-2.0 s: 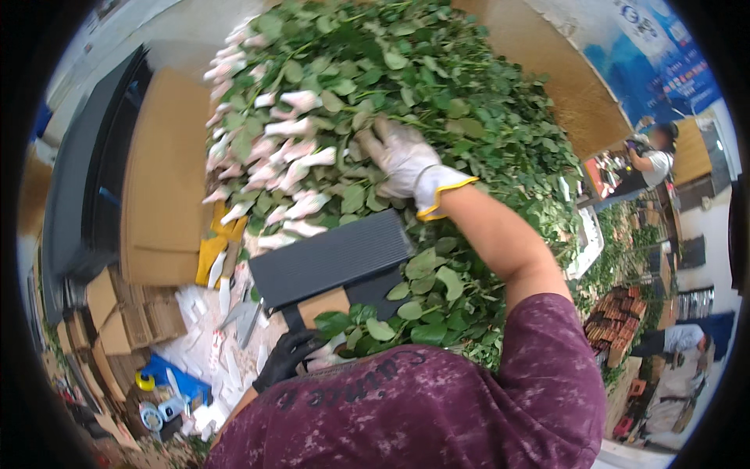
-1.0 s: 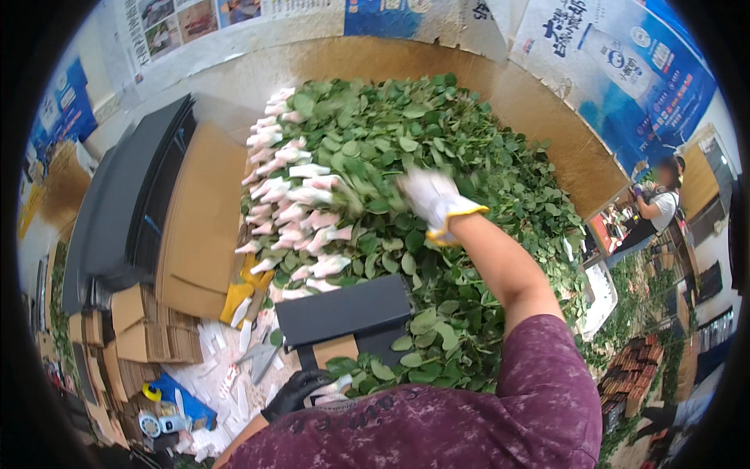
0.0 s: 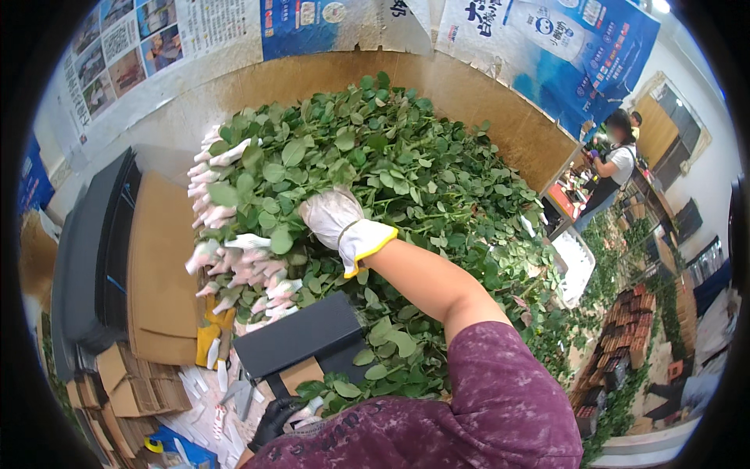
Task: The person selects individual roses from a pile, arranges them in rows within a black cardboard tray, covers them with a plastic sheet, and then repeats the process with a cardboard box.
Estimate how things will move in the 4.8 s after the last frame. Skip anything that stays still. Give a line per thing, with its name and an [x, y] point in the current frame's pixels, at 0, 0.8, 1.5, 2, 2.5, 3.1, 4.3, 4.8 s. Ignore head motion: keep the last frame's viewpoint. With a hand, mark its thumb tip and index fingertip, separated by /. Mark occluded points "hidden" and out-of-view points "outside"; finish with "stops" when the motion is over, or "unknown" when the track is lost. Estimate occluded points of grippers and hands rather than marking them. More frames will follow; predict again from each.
small bunch of pink roses: hidden hidden outside [298, 104] [517, 33] [545, 84] [360, 369] [351, 396]
pink rose with leafy stem: hidden hidden hidden hidden hidden hidden [317, 381] [310, 403]
left hand: [308, 432]/[301, 403] [321, 430]/[314, 399] [231, 258]/[232, 230] [251, 125]/[260, 86] [215, 209]/[214, 192] [241, 231]/[240, 210] [301, 391]/[301, 383] [307, 408]/[305, 389]
right hand: [315, 217]/[314, 216] [273, 291]/[263, 282] unknown

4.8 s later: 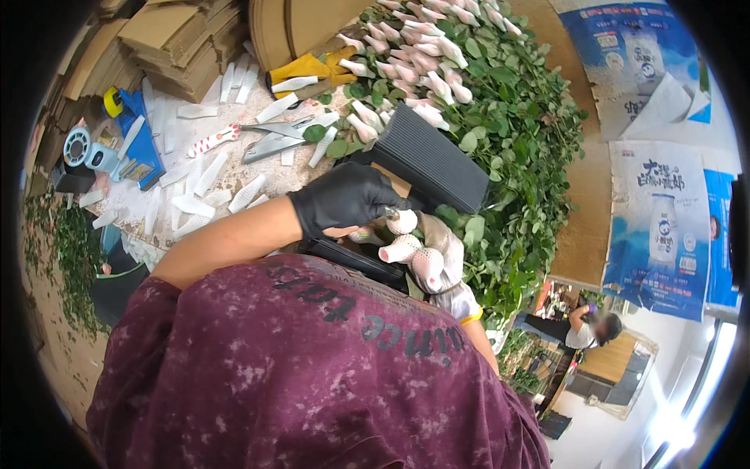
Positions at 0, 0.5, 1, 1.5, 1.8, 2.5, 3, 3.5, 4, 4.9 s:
small bunch of pink roses: [416, 249] [402, 235] [406, 225] [446, 189] [445, 143] [445, 143] [445, 143] [445, 143] [445, 143] hidden
pink rose with leafy stem: [375, 210] [375, 210] [375, 210] [375, 210] [375, 210] [375, 210] [375, 210] [371, 218] [368, 237] [360, 221]
pink rose with leafy stem: [401, 220] [391, 213] [400, 199] [406, 178] [398, 191] [398, 191] [398, 191] [398, 191] [377, 200] [371, 209]
left hand: [382, 221]/[404, 206] [348, 258]/[374, 237] [386, 266]/[399, 244] [330, 213]/[350, 206] [345, 234]/[370, 219] [221, 182]/[238, 164] [336, 251]/[361, 235] [342, 241]/[367, 231] [334, 247]/[372, 231] [356, 227]/[382, 202]
right hand: [396, 245]/[391, 221] [390, 234]/[389, 208] [395, 234]/[411, 219] [460, 212]/[461, 176] [408, 253]/[407, 242] [401, 263]/[398, 252] [381, 252]/[385, 249] [386, 230]/[392, 227] [388, 214]/[389, 204] [401, 199]/[404, 195]

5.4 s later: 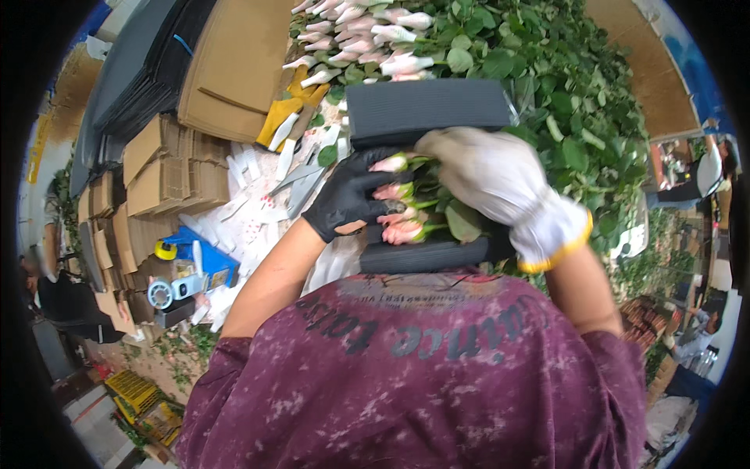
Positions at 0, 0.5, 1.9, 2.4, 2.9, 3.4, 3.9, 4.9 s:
black corrugated wrapper with clear plastic film: [431, 170] [428, 186] [426, 165] stops
pink rose with leafy stem: [390, 163] [394, 168] stops
pink rose with leafy stem: hidden [400, 79] [396, 149] stops
left hand: [396, 211]/[412, 177] [400, 200]/[413, 180] [394, 188]/[402, 161] [411, 200]/[413, 163] [345, 218]/[352, 200] [399, 218]/[406, 177] [398, 215]/[403, 181] [167, 177]/[150, 177]
right hand: [453, 166]/[439, 150] [438, 153]/[438, 129] [432, 150]/[436, 150] [442, 166]/[435, 144] [421, 180]/[423, 159] [435, 212]/[433, 204] [422, 194]/[435, 190] [425, 181]/[436, 179]

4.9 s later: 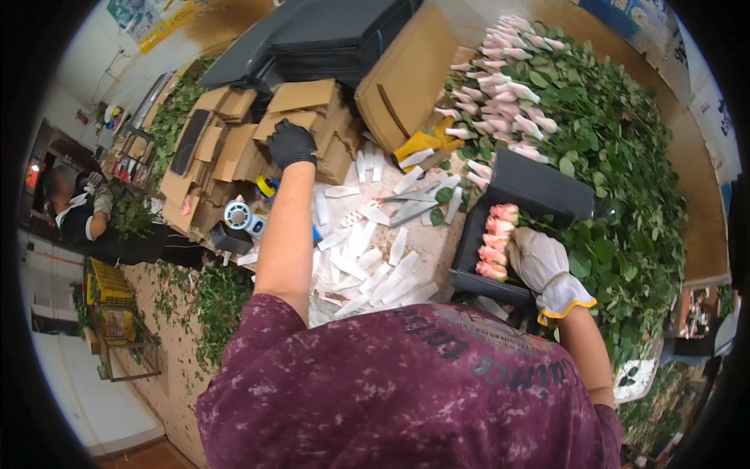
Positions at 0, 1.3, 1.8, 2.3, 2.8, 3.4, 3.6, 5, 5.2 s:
black corrugated wrapper with clear plastic film: [521, 223] [521, 223] [509, 245] [514, 244] [518, 246] [517, 245] [511, 241] [514, 248] [513, 242]
grey plier stapler: [414, 204] [414, 204] [414, 204] [414, 204] [414, 204] [414, 204] [414, 204] [445, 252] [428, 257]
small brown cardboard divider: [293, 127] [494, 247] [483, 258] hidden hidden hidden hidden hidden hidden
heap of white mesh sleeves: [369, 270] [369, 270] [369, 270] [369, 270] [369, 270] [369, 270] [359, 270] [318, 259] [318, 259]
left hand: [303, 132]/[288, 122] [470, 270]/[503, 233] [474, 252]/[498, 230] [468, 238]/[484, 230] [503, 263]/[510, 228] [460, 216]/[461, 200] [436, 276]/[435, 243] [422, 275]/[431, 251] [400, 284]/[420, 254]
right hand: [513, 244]/[521, 247] [532, 196]/[539, 175] [517, 267]/[516, 256] [492, 258]/[499, 251] [533, 272]/[542, 256] [495, 256]/[502, 208] [492, 254]/[498, 219] [502, 244]/[499, 222] [509, 239]/[502, 221]

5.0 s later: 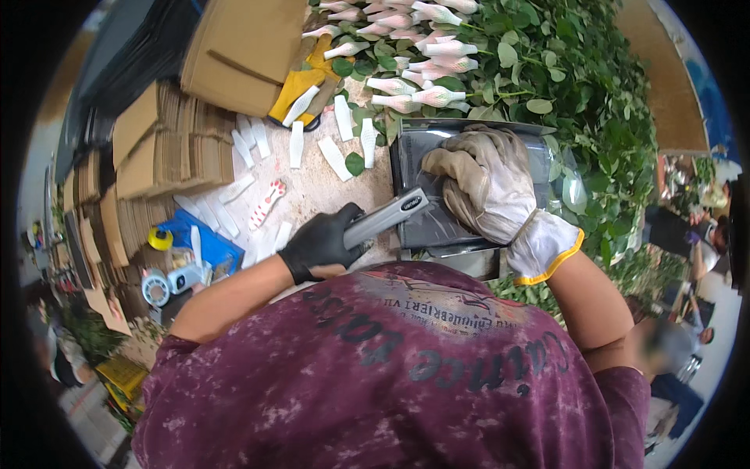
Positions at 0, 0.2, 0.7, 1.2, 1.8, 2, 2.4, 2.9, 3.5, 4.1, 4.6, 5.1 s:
black corrugated wrapper with clear plastic film: [469, 188] [465, 180] [448, 189] [449, 186] [463, 184] [473, 185] [488, 176] [474, 177] [489, 175] [469, 187] stops
grey plier stapler: [381, 219] [363, 231] [389, 250] [352, 164] [357, 149] [328, 161] [447, 144] [557, 206] [585, 169] [372, 231] [338, 244] [338, 244]
heap of white mesh sleeves: [240, 229] [240, 229] [240, 229] hidden hidden hidden hidden hidden hidden [236, 295] [225, 318] hidden
left hand: [365, 252]/[364, 215] [346, 270]/[353, 223] [367, 260]/[367, 238] [322, 174]/[331, 146] [324, 144]/[343, 116] [361, 185]/[373, 160] [489, 188]/[481, 159] [485, 193]/[504, 153] [454, 159]/[459, 126] [297, 239]/[275, 216] [255, 287]/[228, 276] [238, 273]/[234, 253]
right hand: [450, 188]/[437, 163] [459, 178]/[441, 159] [466, 174]/[450, 156] [463, 180]/[445, 161] [463, 184]/[441, 153] [458, 158]/[437, 135] [550, 189]/[570, 134] [582, 233]/[569, 189] [606, 205]/[597, 172] [382, 252]/[387, 245] [206, 258]/[216, 246] [316, 304]/[327, 302]

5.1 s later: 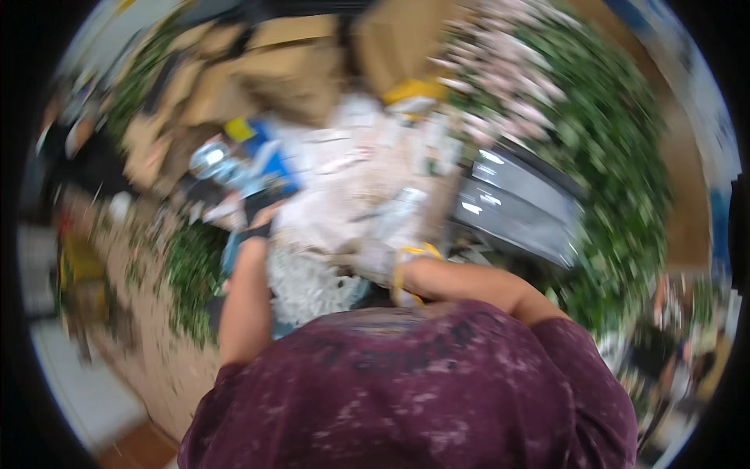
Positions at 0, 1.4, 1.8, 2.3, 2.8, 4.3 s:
left hand: [277, 210]/[282, 193] [298, 178]/[303, 175] [281, 214]/[286, 210] [190, 175]/[189, 171] [217, 209]/[211, 207] [286, 195]/[293, 192]
right hand: [338, 264]/[345, 271] [476, 343]/[477, 340] [465, 341]/[470, 337] [393, 206]/[403, 208] [390, 202]/[394, 204] [383, 215]/[388, 211]

